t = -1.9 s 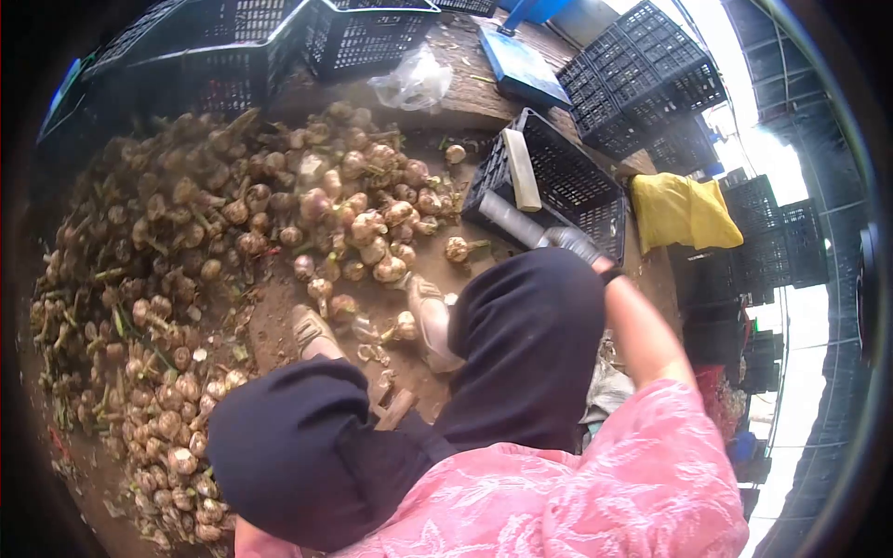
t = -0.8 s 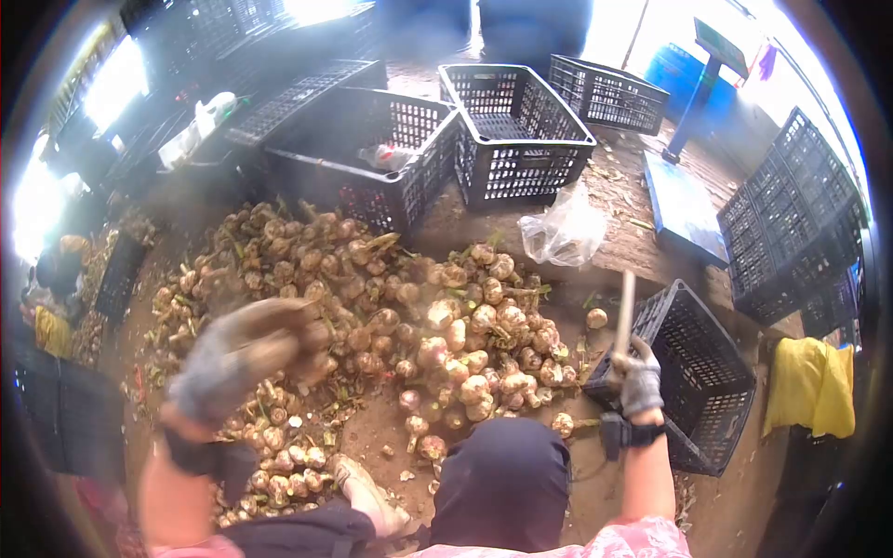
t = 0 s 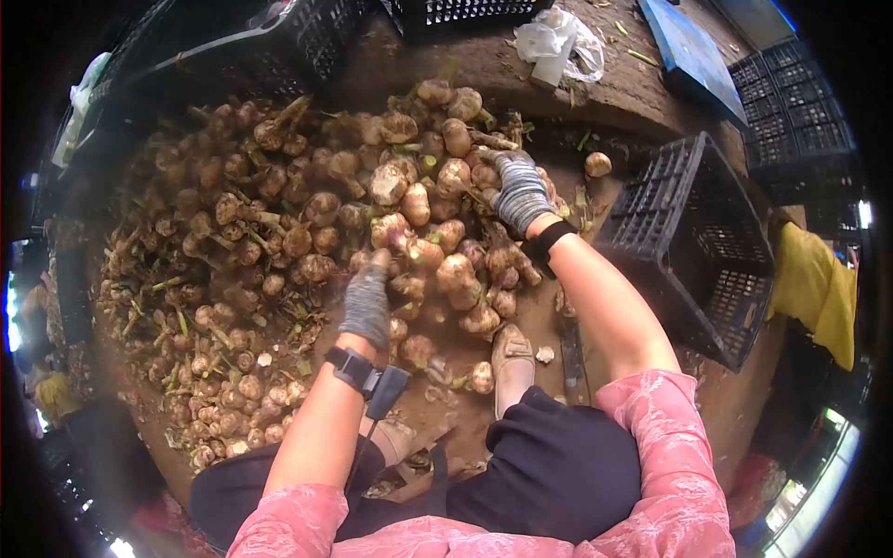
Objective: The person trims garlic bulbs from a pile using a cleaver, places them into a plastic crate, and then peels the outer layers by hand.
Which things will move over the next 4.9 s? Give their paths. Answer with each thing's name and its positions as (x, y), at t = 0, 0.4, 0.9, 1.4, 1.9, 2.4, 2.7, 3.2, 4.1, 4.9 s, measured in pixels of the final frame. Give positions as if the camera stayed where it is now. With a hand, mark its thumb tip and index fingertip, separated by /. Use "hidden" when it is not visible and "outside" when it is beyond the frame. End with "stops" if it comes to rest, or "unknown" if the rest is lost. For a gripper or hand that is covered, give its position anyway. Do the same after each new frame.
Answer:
garlic bulb with short stem: hidden (397, 348) (406, 386) (417, 372) (406, 362) (398, 360) (410, 420) outside (398, 384) (436, 362)
left hand: (386, 254)/(391, 254) (430, 375)/(397, 308) (441, 411)/(407, 346) (449, 399)/(412, 327) (372, 350)/(414, 335) (408, 391)/(386, 321) (434, 424)/(403, 377) outside (382, 371)/(386, 340) (431, 351)/(431, 325)
right hand: (484, 183)/(487, 152) (422, 314)/(423, 283) (418, 369)/(416, 354) (447, 368)/(439, 339) (456, 364)/(438, 344) (450, 355)/(431, 332) (502, 348)/(468, 328) outside (461, 422)/(452, 392) (454, 375)/(460, 355)

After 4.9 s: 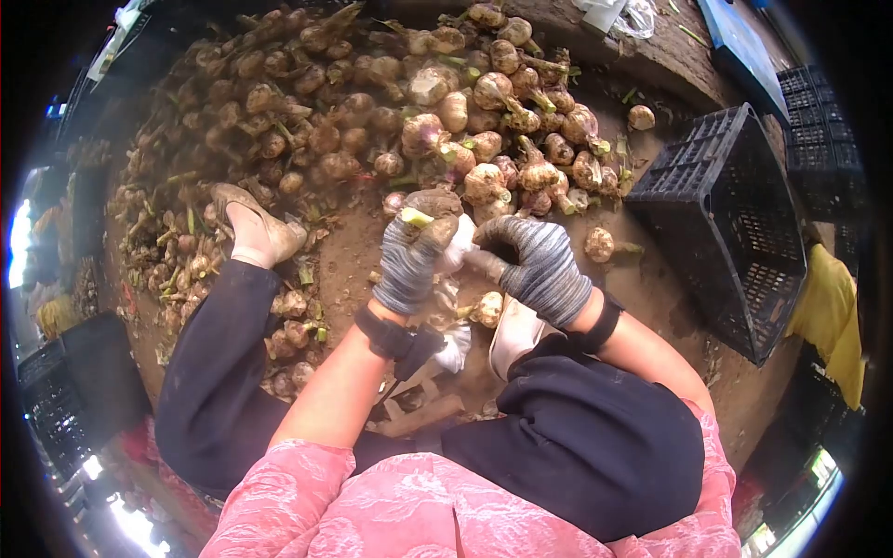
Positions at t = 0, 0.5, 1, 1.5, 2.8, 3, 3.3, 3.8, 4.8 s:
garlic bulb with short stem: (452, 243) (410, 240) (479, 237) (730, 165) (631, 142) (620, 140) (627, 130) (725, 217) (736, 270)
garlic bulb with green stem: hidden (503, 242) (503, 242) (503, 242) (468, 244) (464, 250) (459, 249) (474, 245) (432, 223)
left hand: (449, 224)/(453, 203) (361, 203)/(398, 195) (456, 228)/(475, 212) (477, 264)/(476, 247) (488, 268)/(474, 223) (482, 272)/(465, 224) (478, 276)/(458, 222) (503, 274)/(475, 209) (447, 249)/(438, 216)
right hand: (471, 259)/(481, 240) (499, 216)/(506, 211) (476, 266)/(476, 198) (565, 178)/(572, 143) (607, 111)/(613, 96) (634, 135)/(639, 136) (645, 133)/(649, 127) (551, 214)/(567, 192) (479, 247)/(467, 240)

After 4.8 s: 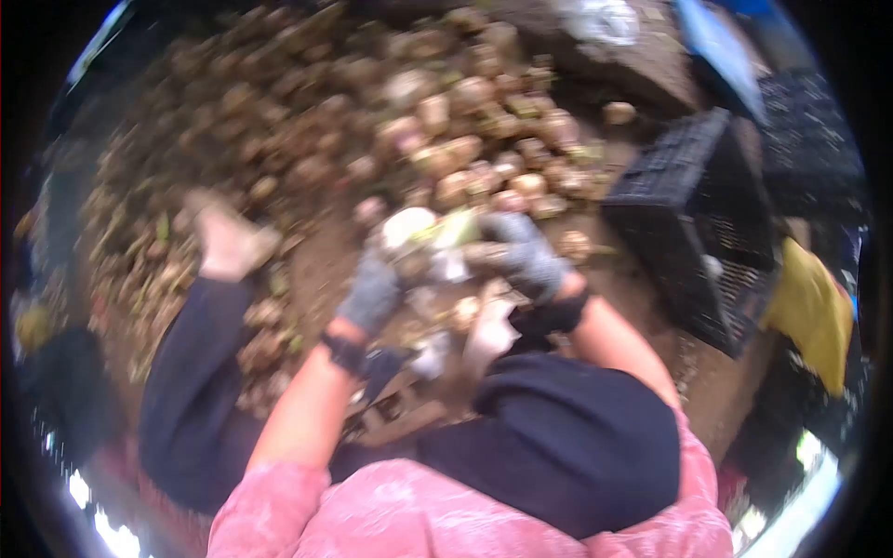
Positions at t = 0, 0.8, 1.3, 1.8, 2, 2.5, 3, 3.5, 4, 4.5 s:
garlic bulb with green stem: (410, 230) (422, 258) (426, 262) (406, 254) (387, 261) (441, 259) (725, 210) hidden hidden hidden
garlic bulb with short stem: (463, 191) (463, 191) (463, 191) (463, 191) (463, 191) (463, 191) (463, 191) (438, 252) (418, 254) (419, 251)
left hand: (425, 256)/(415, 223) (429, 292)/(423, 232) (409, 278)/(430, 236) (382, 241)/(412, 228) (362, 243)/(392, 229) (418, 261)/(430, 222) (412, 241)/(424, 242) (465, 285)/(432, 214) (453, 278)/(411, 221) (440, 271)/(407, 212)
right hand: (461, 255)/(447, 247) (493, 225)/(458, 221) (464, 223)/(460, 212) (437, 249)/(442, 239) (450, 229)/(445, 230) (429, 282)/(430, 235) (531, 184)/(534, 156) (449, 233)/(443, 223) (445, 250)/(434, 223) (438, 245)/(438, 240)

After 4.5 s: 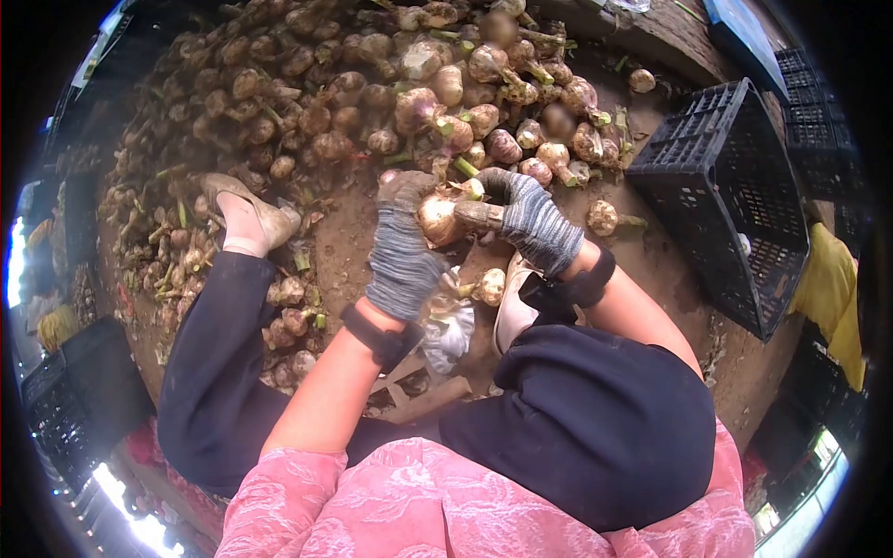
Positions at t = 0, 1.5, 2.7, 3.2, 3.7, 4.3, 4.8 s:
garlic bulb with short stem: (441, 218) (430, 226) (427, 218) (425, 221) (403, 213) (433, 211) (431, 204)
left hand: (464, 239)/(425, 177) (384, 219)/(444, 192) (428, 235)/(429, 187) (404, 199)/(444, 192) (371, 194)/(400, 179) (445, 225)/(426, 183) (437, 216)/(404, 172)
right hand: (459, 209)/(459, 205) (484, 209)/(464, 209) (486, 207)/(479, 191) (482, 219)/(457, 203) (474, 269)/(462, 252) (464, 220)/(471, 212) (460, 220)/(470, 217)

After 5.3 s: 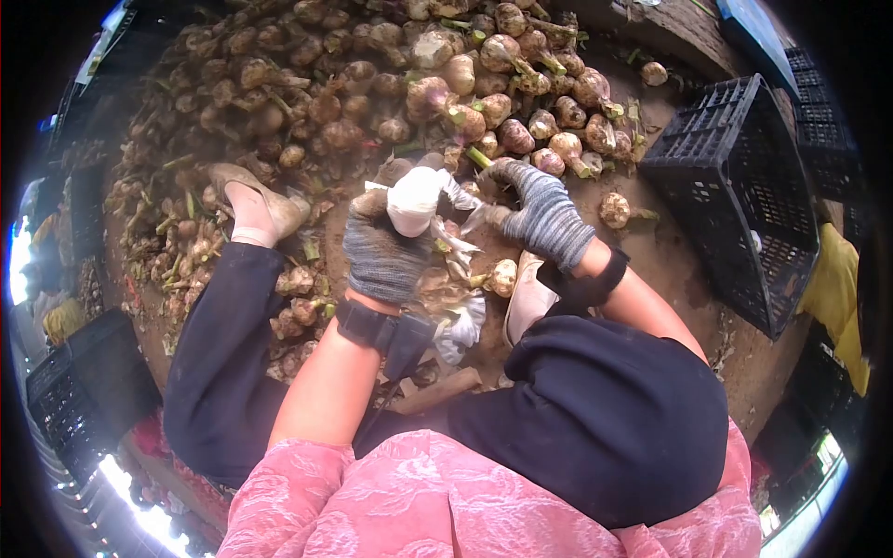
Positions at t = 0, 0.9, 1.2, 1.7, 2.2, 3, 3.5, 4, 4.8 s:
garlic bulb with short stem: (413, 202) (411, 210) (434, 211) (758, 189) (761, 236) stops
garlic bulb with long thick stem: hidden hidden hidden (516, 205) (520, 217) (462, 232) (459, 227) (454, 230) (425, 198)
left hand: (373, 191)/(410, 158) (389, 196)/(417, 175) (407, 195)/(425, 180) (449, 221)/(450, 204) (469, 227)/(465, 210) (499, 262)/(465, 192) (488, 255)/(454, 183) (394, 194)/(478, 194) (455, 216)/(417, 163)
right hand: (490, 204)/(491, 182) (459, 258)/(457, 246) (487, 252)/(486, 230) (746, 209)/(724, 154) (539, 228)/(534, 199) (483, 221)/(477, 191) (484, 217)/(486, 195) (502, 223)/(480, 194) (476, 212)/(461, 189)

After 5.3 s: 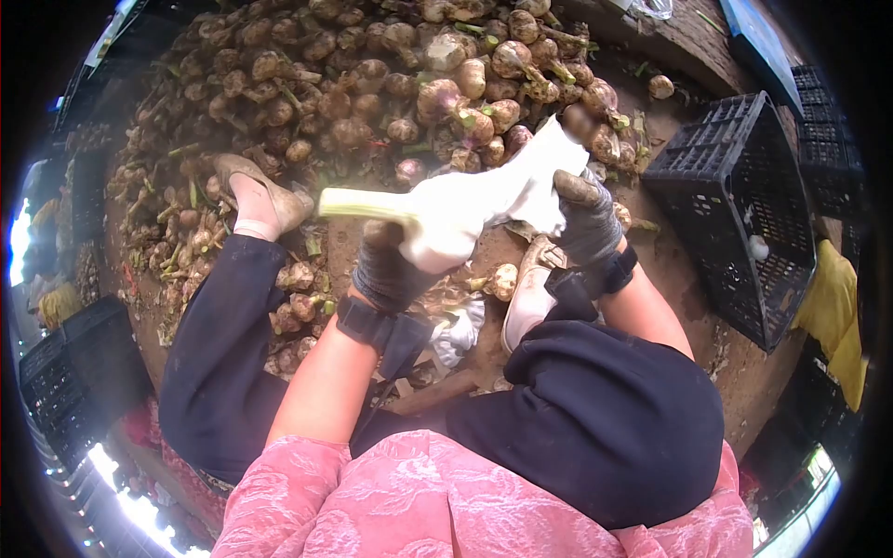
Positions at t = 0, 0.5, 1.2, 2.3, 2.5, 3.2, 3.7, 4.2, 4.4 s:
garlic bulb with long thick stem: (441, 226) (451, 239) (395, 212) (436, 221) (419, 228) (403, 204) (774, 179) hidden hidden
garlic bulb with green stem: (509, 180) (509, 180) (509, 180) (509, 180) (509, 180) (509, 180) (509, 180) (514, 205) (486, 217)
left hand: (389, 202)/(462, 179) (435, 215)/(479, 203) (360, 198)/(399, 172) (410, 192)/(435, 183) (391, 191)/(415, 182) (373, 176)/(401, 172) (445, 198)/(452, 178) (509, 249)/(478, 167) (518, 255)/(488, 182)
right hand: (561, 178)/(529, 152) (529, 180)/(497, 173) (518, 195)/(492, 205) (461, 241)/(464, 219) (473, 205)/(469, 217) (476, 268)/(458, 244) (710, 192)/(709, 137) (554, 200)/(544, 182) (497, 209)/(507, 189)

